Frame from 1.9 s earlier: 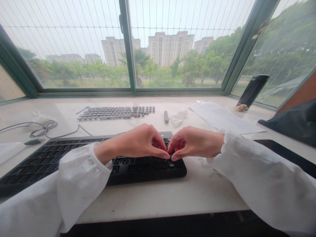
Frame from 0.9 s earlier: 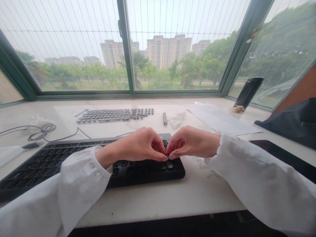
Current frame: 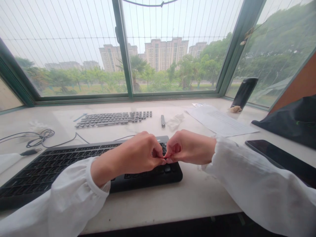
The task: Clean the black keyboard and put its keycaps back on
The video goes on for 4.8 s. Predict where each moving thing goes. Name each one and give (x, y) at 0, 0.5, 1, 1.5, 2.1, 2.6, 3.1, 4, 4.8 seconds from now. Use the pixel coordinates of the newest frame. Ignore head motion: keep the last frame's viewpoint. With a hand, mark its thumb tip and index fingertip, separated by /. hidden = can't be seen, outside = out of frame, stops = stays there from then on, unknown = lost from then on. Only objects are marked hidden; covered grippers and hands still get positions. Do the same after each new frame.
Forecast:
small black keycap: hidden hidden hidden hidden hidden hidden hidden (147, 117) (158, 135)
left hand: (165, 161)/(162, 166) (163, 152)/(160, 155) (158, 139)/(155, 143) (154, 134)/(154, 138) (140, 127)/(139, 129) (132, 123)/(132, 125) (131, 128)/(133, 126) (130, 127)/(134, 125) (154, 131)/(155, 130)
right hand: (168, 163)/(169, 162) (167, 153)/(166, 151) (165, 157)/(165, 161) (165, 156)/(166, 162) (165, 158)/(168, 162) (168, 129)/(172, 131) (151, 119)/(152, 120) (146, 119)/(147, 118) (159, 139)/(161, 137)

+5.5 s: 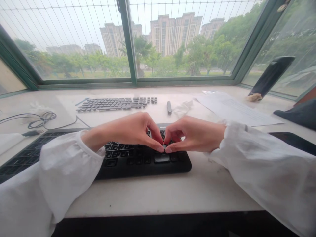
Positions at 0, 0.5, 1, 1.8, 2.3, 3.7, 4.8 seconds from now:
left hand: (165, 151)/(160, 147) (166, 150)/(159, 149) (166, 152)/(160, 151) (165, 153)/(165, 154) (164, 151)/(163, 153) (165, 147)/(167, 154) (154, 130)/(157, 135)
right hand: (167, 152)/(168, 147) (167, 147)/(167, 146) (168, 149)/(168, 148) (170, 151)/(171, 152) (171, 149)/(172, 154) (170, 130)/(171, 131) (173, 116)/(176, 118)

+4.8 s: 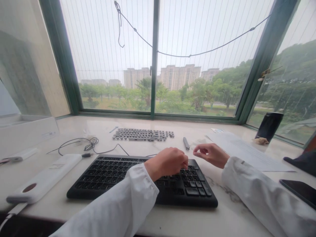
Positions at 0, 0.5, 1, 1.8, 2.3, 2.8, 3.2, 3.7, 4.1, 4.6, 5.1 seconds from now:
small black keycap: hidden hidden hidden hidden (166, 137) (177, 140) (186, 165) (187, 179) (187, 176) (189, 181) (188, 182)
left hand: (182, 165)/(184, 169) (163, 151)/(163, 149) (162, 151)/(164, 150) (158, 148)/(160, 148) (158, 145)/(158, 146) (160, 145)/(160, 144) (184, 162)/(178, 164) (188, 183)/(184, 178) (189, 182)/(184, 178) (190, 184)/(184, 182) (189, 186)/(184, 183)
right hand: (194, 153)/(195, 155) (185, 140)/(185, 141) (172, 134)/(173, 134) (167, 134)/(168, 135) (166, 138)/(166, 137) (177, 139)/(179, 142) (187, 168)/(189, 171) (188, 178)/(189, 181) (187, 176)/(187, 178) (190, 183)/(188, 181) (190, 185)/(188, 182)

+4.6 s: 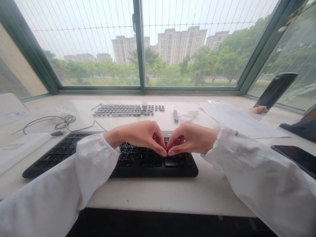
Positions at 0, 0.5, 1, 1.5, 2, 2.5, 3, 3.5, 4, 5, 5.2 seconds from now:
left hand: (167, 156)/(163, 154) (166, 158)/(162, 155) (165, 157)/(162, 155) (166, 158)/(164, 155) (165, 159)/(165, 155) (165, 160)/(165, 155) (167, 157)/(164, 154) (165, 157)/(156, 146) (169, 150)/(158, 142) (167, 156)/(169, 156) (170, 159)/(172, 159)
right hand: (169, 155)/(168, 152) (168, 157)/(168, 154) (168, 156)/(168, 155) (169, 156)/(168, 155) (170, 155)/(171, 157) (171, 158)/(172, 157) (169, 157)/(170, 156) (168, 156)/(171, 155) (170, 143)/(173, 142) (178, 154)/(178, 152) (182, 157)/(180, 155)

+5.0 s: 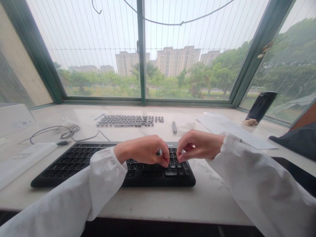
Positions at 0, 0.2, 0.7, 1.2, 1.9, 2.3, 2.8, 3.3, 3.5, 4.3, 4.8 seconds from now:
small black keycap: hidden hidden hidden hidden hidden hidden hidden (155, 120) (157, 119) (164, 155) (166, 158)
left hand: (167, 166)/(169, 166) (170, 168)/(171, 168) (165, 164)/(168, 165) (169, 169)/(170, 167) (155, 135)/(155, 137) (144, 127)/(141, 129) (144, 128)/(144, 129) (146, 127)/(144, 128) (146, 126)/(144, 128) (164, 155)/(161, 155) (165, 160)/(163, 158)
right hand: (177, 164)/(177, 162) (180, 167)/(179, 165) (174, 166)/(173, 165) (179, 172)/(177, 169) (179, 135)/(180, 138) (170, 126)/(172, 128) (157, 121)/(157, 120) (156, 120)/(156, 120) (157, 118)/(158, 119) (167, 156)/(168, 156) (168, 160)/(172, 161)

